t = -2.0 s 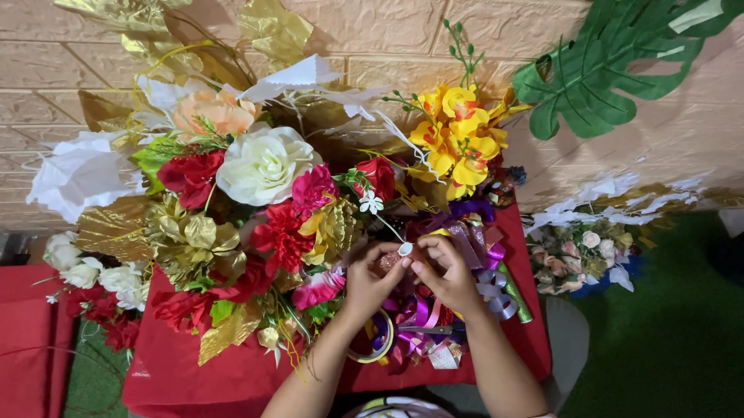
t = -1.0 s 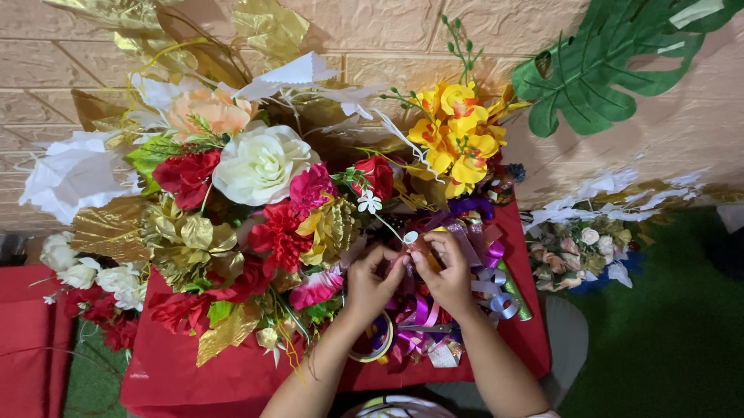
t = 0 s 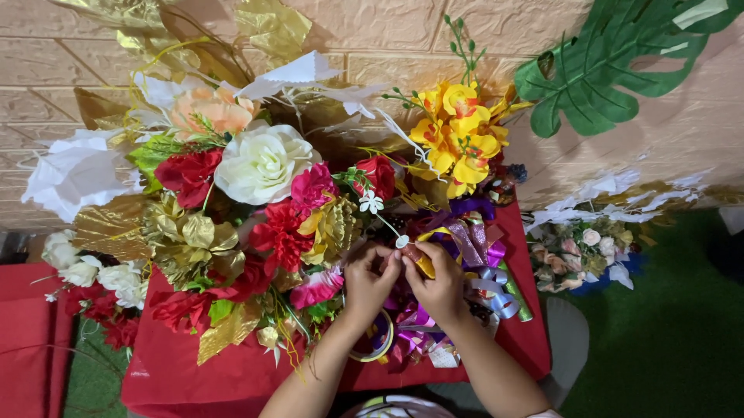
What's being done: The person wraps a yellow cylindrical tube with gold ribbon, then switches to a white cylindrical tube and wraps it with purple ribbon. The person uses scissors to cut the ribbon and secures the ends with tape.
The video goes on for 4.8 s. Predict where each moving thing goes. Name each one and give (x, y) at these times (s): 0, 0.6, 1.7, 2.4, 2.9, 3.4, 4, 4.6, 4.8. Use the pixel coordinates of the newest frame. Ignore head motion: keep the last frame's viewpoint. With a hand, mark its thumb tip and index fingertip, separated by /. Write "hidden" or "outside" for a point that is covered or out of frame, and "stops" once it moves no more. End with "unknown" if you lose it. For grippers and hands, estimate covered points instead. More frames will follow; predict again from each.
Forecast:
yellow ribbon-wrapped tube: (420, 260) (419, 262) (417, 260) (424, 264) (425, 267) (423, 271) (422, 271) (425, 275) (427, 273)
right hand: (404, 257)/(413, 243) (403, 257)/(414, 245) (401, 254)/(412, 242) (402, 265)/(409, 248) (412, 261)/(417, 259) (406, 275)/(410, 275) (408, 275)/(408, 275) (414, 268)/(415, 268) (414, 262)/(415, 264)

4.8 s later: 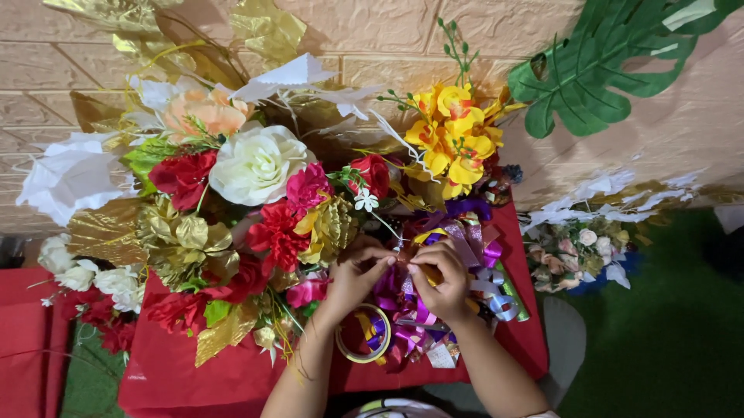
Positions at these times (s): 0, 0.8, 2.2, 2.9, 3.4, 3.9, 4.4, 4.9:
yellow ribbon-wrapped tube: (424, 274) (424, 281) (427, 286) (428, 285) (429, 282) (439, 291) (430, 278) (427, 275)
left hand: (396, 264)/(398, 259) (399, 276)/(400, 271) (402, 283)/(403, 279) (403, 281)/(407, 276) (412, 280)/(416, 274) (408, 277)/(410, 275) (407, 277)/(410, 269) (402, 280)/(402, 271)
right hand: (411, 263)/(412, 264) (418, 263)/(421, 265) (413, 259)/(419, 268) (412, 258)/(415, 264) (415, 256)/(417, 259) (417, 264)/(412, 271) (411, 269)/(413, 256) (408, 279)/(410, 254)

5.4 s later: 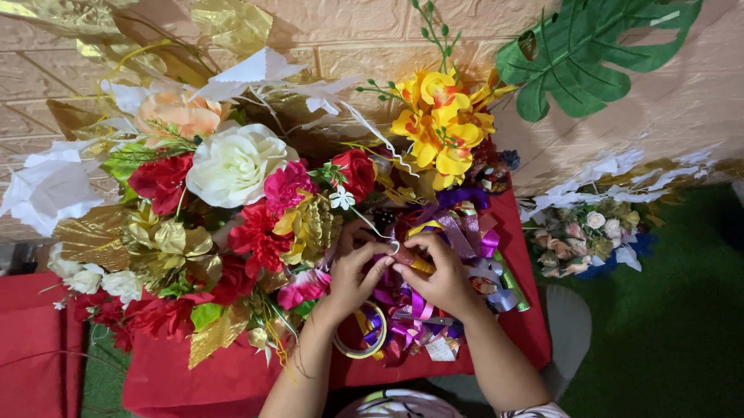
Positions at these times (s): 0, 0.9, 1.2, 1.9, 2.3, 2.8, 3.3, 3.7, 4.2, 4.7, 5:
yellow ribbon-wrapped tube: (420, 265) (426, 278) (426, 279) (431, 276) (417, 279) (398, 314) (253, 383) outside outside outside outside
roll of yellow tape: (359, 330) (359, 330) (359, 330) (359, 330) (359, 330) (359, 330) (359, 324) (358, 331) (379, 335) (407, 401) (423, 399)
left hand: (392, 260)/(398, 251) (393, 262)/(397, 258) (393, 263)/(397, 256) (392, 266)/(395, 260) (389, 269)/(388, 263) (366, 325)/(368, 319) outside outside outside outside outside
right hand: (398, 267)/(404, 245) (401, 267)/(397, 248) (399, 267)/(397, 247) (447, 236)/(438, 219) (509, 267)/(500, 256) (448, 310)/(441, 305) (372, 315)/(390, 307) (378, 314)/(386, 313) (403, 312)/(406, 315) (398, 387)/(402, 382) (421, 392)/(412, 386)

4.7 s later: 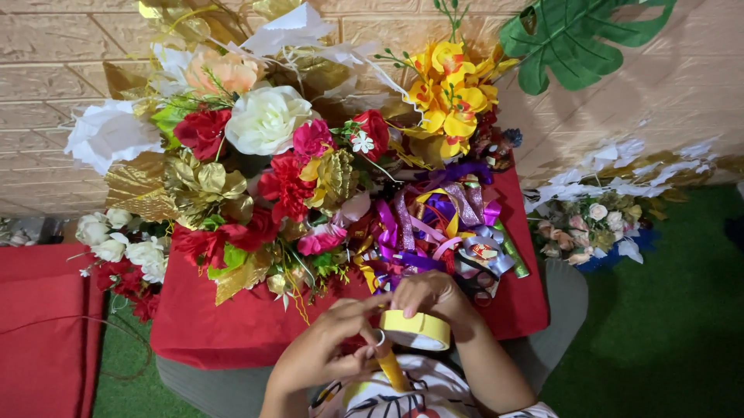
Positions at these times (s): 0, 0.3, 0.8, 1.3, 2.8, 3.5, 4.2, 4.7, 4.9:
yellow ribbon-wrapped tube: (391, 365) (398, 366) (396, 380) (405, 374) (396, 363) (377, 339) (365, 334) (379, 336) (387, 351)
roll of yellow tape: (415, 330) (430, 325) (393, 316) (371, 314) (365, 299) (337, 288) (317, 286) (333, 284) (348, 291)
black-handled scissors: (474, 282) (474, 282) (474, 282) (474, 282) (474, 282) (452, 282) (463, 290) (495, 287) (457, 314)
left hand: (376, 355)/(371, 352) (385, 350)/(388, 349) (385, 374)/(389, 371) (392, 369)/(395, 367) (382, 340)/(386, 340) (359, 322)/(359, 322) (339, 316)/(341, 318) (354, 320)/(352, 320) (358, 328)/(363, 326)
right hand: (407, 318)/(410, 316) (428, 316)/(420, 314) (410, 273)/(403, 266) (410, 293)/(397, 282) (401, 294)/(399, 292) (479, 284)/(468, 271) (490, 310)/(479, 284) (491, 315)/(498, 285) (462, 352)/(457, 303)

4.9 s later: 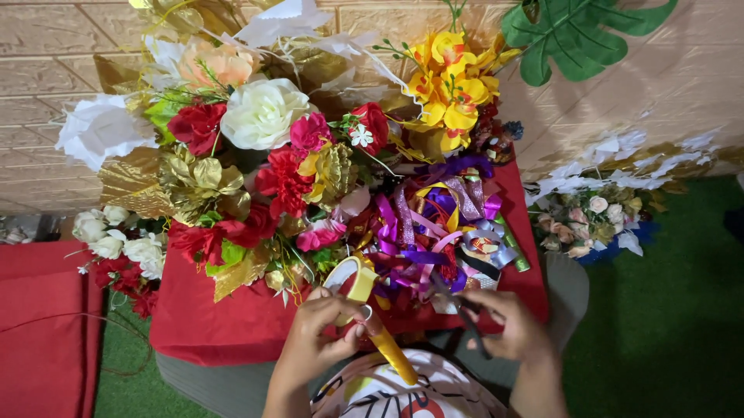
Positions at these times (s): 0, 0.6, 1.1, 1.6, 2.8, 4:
yellow ribbon-wrapped tube: (389, 347) (397, 354) (397, 356) (397, 356) (391, 352) (351, 310)
roll of yellow tape: (349, 287) (368, 292) (368, 293) (368, 295) (359, 288) (300, 283)
black-handled scissors: (459, 309) (432, 317) (431, 314) (428, 313) (450, 276) hidden
left hand: (360, 324)/(364, 322) (380, 333)/(386, 330) (383, 332)/(385, 332) (380, 333)/(385, 331) (379, 328)/(378, 328) (330, 314)/(329, 311)
right hand: (464, 347)/(459, 298) (451, 348)/(433, 310) (445, 343)/(428, 309) (446, 344)/(434, 306) (466, 301)/(461, 271) (436, 250)/(436, 238)

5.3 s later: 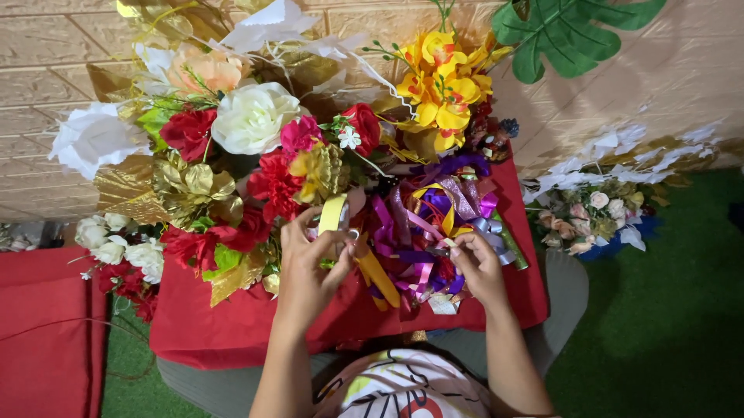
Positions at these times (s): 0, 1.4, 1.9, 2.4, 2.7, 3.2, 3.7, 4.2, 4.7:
yellow ribbon-wrapped tube: (375, 271) (380, 273) (379, 276) (380, 281) (381, 281) (386, 285) (379, 278) stops
roll of yellow tape: (332, 218) (364, 344) stops
small piece of tape: (449, 243) (419, 260) hidden hidden hidden (394, 269) (375, 283) (375, 284) hidden
left hand: (347, 250)/(348, 243) (358, 245)/(355, 242) (367, 271)/(365, 265) (373, 275)/(366, 266) (367, 278)/(366, 268) (366, 271)/(366, 266) (367, 275)/(365, 270) stops
right hand: (456, 251)/(454, 248) (408, 281)/(424, 262) (377, 276)/(400, 241) (372, 278)/(401, 241) (377, 280)/(403, 243) (407, 272)/(402, 268) (381, 280)/(388, 278) (378, 278)/(384, 274) (379, 278)/(388, 272)

